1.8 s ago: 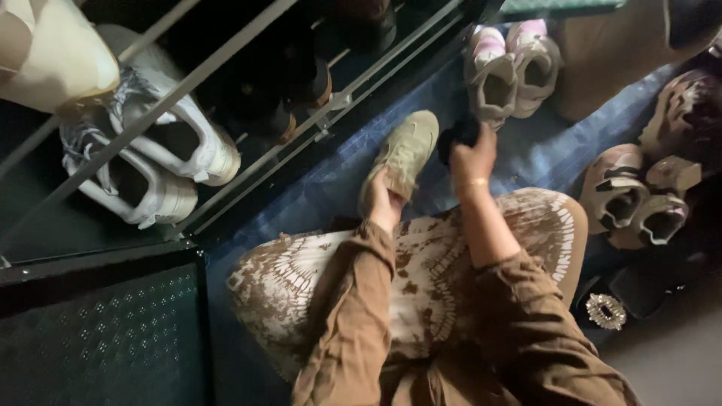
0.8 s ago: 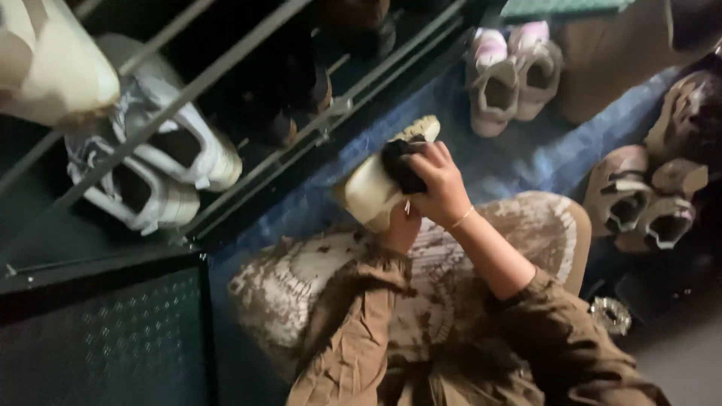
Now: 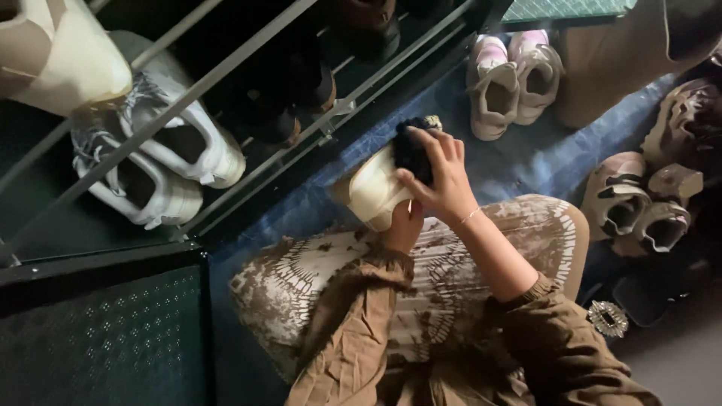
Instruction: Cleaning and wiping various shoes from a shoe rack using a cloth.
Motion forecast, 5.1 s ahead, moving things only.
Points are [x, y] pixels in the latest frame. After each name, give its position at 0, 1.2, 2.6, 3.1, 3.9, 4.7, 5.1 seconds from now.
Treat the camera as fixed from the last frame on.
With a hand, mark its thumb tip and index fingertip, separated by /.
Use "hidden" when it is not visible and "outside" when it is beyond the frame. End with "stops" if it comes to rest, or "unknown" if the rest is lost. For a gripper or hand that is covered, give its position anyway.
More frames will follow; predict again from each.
cream lace-up sneaker: [384, 180] [385, 172] [391, 149] [396, 151] [387, 155] [404, 157] [402, 179]
black cloth: [413, 152] [414, 137] [428, 154] [406, 216] [432, 166] [408, 210] [394, 209]
left hand: [420, 193]/[419, 185] [418, 194]/[416, 190] [353, 175]/[368, 161] [360, 176]/[377, 165] [383, 192]/[378, 191] [385, 163]/[400, 166] [377, 166]/[404, 161]
right hand: [407, 168]/[415, 133] [421, 156]/[414, 141] [427, 148]/[434, 134] [403, 208]/[396, 191] [429, 166]/[440, 153] [415, 212]/[401, 196] [403, 213]/[400, 190]

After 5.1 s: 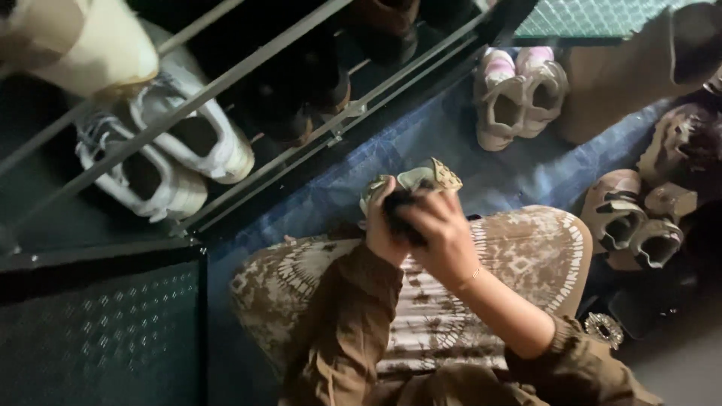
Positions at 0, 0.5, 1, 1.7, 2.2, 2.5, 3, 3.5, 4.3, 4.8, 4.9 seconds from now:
cream lace-up sneaker: [411, 186] [376, 178] [360, 172] [348, 177] [349, 172] [352, 178] [351, 177] [357, 177] [365, 179] [365, 181] [359, 185]
black cloth: [403, 214] [431, 158] [406, 185] [375, 163] [357, 184] [400, 185] [406, 189] [415, 176] [440, 164] [447, 149] [414, 161]
left hand: [387, 172]/[413, 169] [341, 179]/[360, 164] [321, 177]/[352, 153] [342, 183]/[350, 166] [330, 179]/[347, 163] [323, 177]/[337, 160] [337, 174]/[343, 166] [370, 177]/[361, 173] [355, 179]/[363, 186] [351, 182]/[360, 185] [349, 189]/[353, 203]
right hand: [412, 219]/[410, 197] [419, 188]/[416, 185] [401, 182]/[406, 170] [374, 176]/[381, 155] [353, 198]/[355, 170] [401, 201]/[401, 179] [408, 197]/[408, 172] [412, 182]/[423, 164] [440, 170]/[456, 154] [438, 156]/[447, 145] [418, 172]/[420, 159]

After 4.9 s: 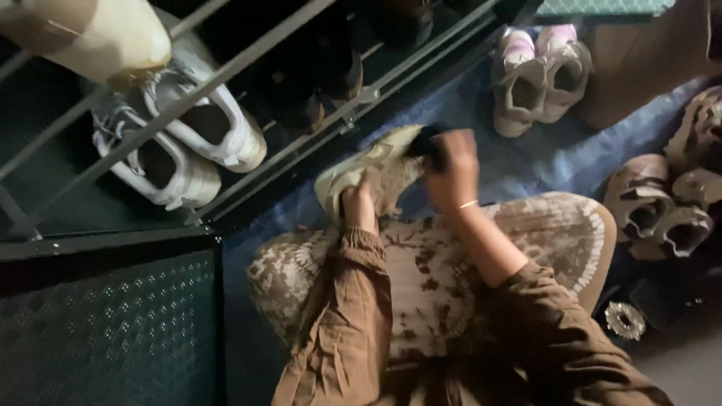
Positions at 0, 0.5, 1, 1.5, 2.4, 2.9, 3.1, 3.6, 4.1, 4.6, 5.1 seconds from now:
cream lace-up sneaker: [372, 171] [369, 165] [381, 177] [378, 176] [383, 167] [373, 165] [375, 163] [392, 149] [388, 152] [410, 154] [391, 154]
black cloth: [428, 145] [403, 159] [425, 143] [434, 164] [464, 142] [415, 154] [436, 141] [429, 157] [432, 167] [415, 198] [419, 213]
left hand: [362, 176]/[365, 189] [395, 178]/[390, 203] [408, 190]/[407, 173] [407, 184]/[404, 187] [400, 179]/[399, 184] [373, 170]/[377, 177] [362, 168]/[365, 163] [347, 171]/[361, 165] [349, 173]/[366, 162] [358, 172]/[366, 163] [351, 189]/[363, 177]
right hand: [432, 157]/[435, 144] [405, 175]/[407, 152] [424, 150]/[431, 133] [433, 165]/[445, 151] [465, 142]/[476, 137] [411, 166]/[422, 147] [433, 148]/[443, 138] [429, 164]/[438, 152] [430, 171]/[436, 163] [405, 194]/[405, 180] [404, 202]/[391, 185]

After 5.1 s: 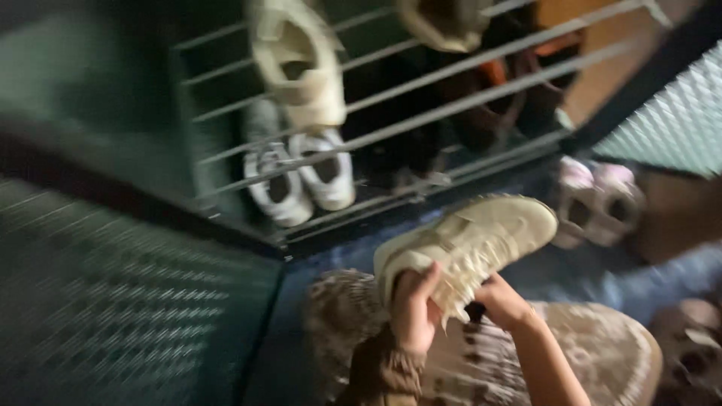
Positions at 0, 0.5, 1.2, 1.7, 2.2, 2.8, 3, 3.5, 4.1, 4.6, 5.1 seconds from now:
cream lace-up sneaker: [465, 246] [340, 281] [216, 109] [206, 107] [183, 112] hidden hidden hidden hidden hidden hidden
cream lace-up sneaker: [298, 62] [298, 62] [302, 103] [281, 92] [279, 95] hidden hidden hidden hidden hidden hidden
black cloth: [476, 309] [434, 266] [334, 166] [300, 161] [300, 178] [632, 318] [660, 357] [654, 348] [641, 341] [635, 343] [663, 360]
left hand: [429, 267]/[438, 260] [324, 352]/[298, 312] [272, 138]/[268, 137] [243, 162]/[236, 146] [236, 168]/[221, 125] [644, 338]/[670, 321] [696, 383]/outside [715, 393]/outside [703, 394]/outside [702, 403]/outside outside
right hand: [463, 294]/[452, 278] [364, 296]/[353, 264] [323, 190]/[317, 114] [287, 165]/[289, 139] [307, 188]/[287, 141] [644, 302]/[666, 295] [683, 353]/[696, 352] [665, 348]/[671, 349] [664, 337]/[652, 336] [677, 353]/[640, 339] [711, 361]/outside

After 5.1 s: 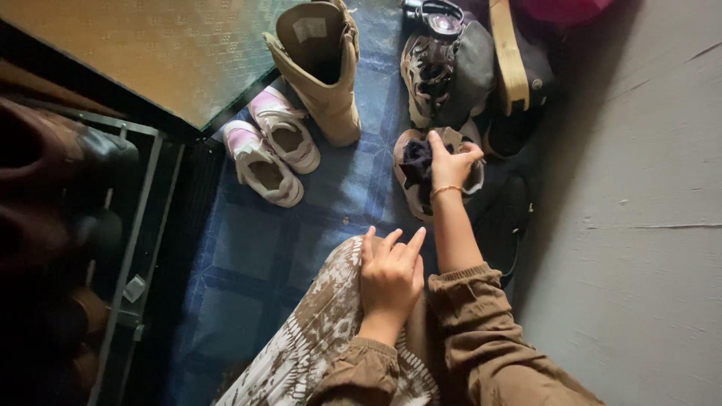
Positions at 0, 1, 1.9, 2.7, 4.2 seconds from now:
black cloth: [420, 162] [296, 360] [243, 322] [246, 312] [243, 322]
black block-heeled sandal: [466, 90] [189, 301] [225, 314] [229, 311] [229, 307]
left hand: [417, 254]/[422, 228] [258, 327]/[227, 308] [271, 342]/[225, 321] [265, 337]/[232, 310] [265, 336]/[235, 311]
right hand: [434, 134]/[465, 144] [277, 322]/[263, 312] [250, 313]/[231, 302] [252, 304]/[238, 293] [251, 313]/[236, 306]

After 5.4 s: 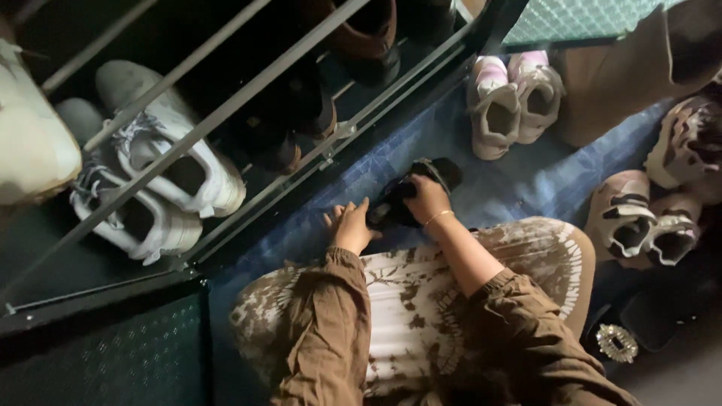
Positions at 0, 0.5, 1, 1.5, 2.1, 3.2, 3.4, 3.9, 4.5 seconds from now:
black cloth: [402, 197] [388, 197] [503, 151] [504, 156] [504, 166] outside outside [515, 204] [433, 209]
black block-heeled sandal: [415, 192] [410, 185] [415, 182] [413, 186] [432, 175] [687, 390] [715, 399] stops
pink and white child's sneaker: [494, 107] [494, 107] [494, 107] [494, 107] [494, 107] [494, 107] [494, 107] [500, 130] [435, 153]
left hand: [377, 236]/[366, 198] [370, 222]/[368, 190] [415, 189]/[408, 182] [395, 223]/[373, 180] [395, 213]/[384, 168] [618, 381]/[620, 359] [624, 320]/[644, 309] [514, 206]/[527, 188] [403, 183]/[409, 173]
right hand: [406, 196]/[408, 179] [395, 200]/[387, 182] [510, 140]/[513, 129] [516, 147]/[519, 138] [516, 155]/[524, 152] outside outside [527, 184]/[546, 161] [435, 203]/[443, 186]

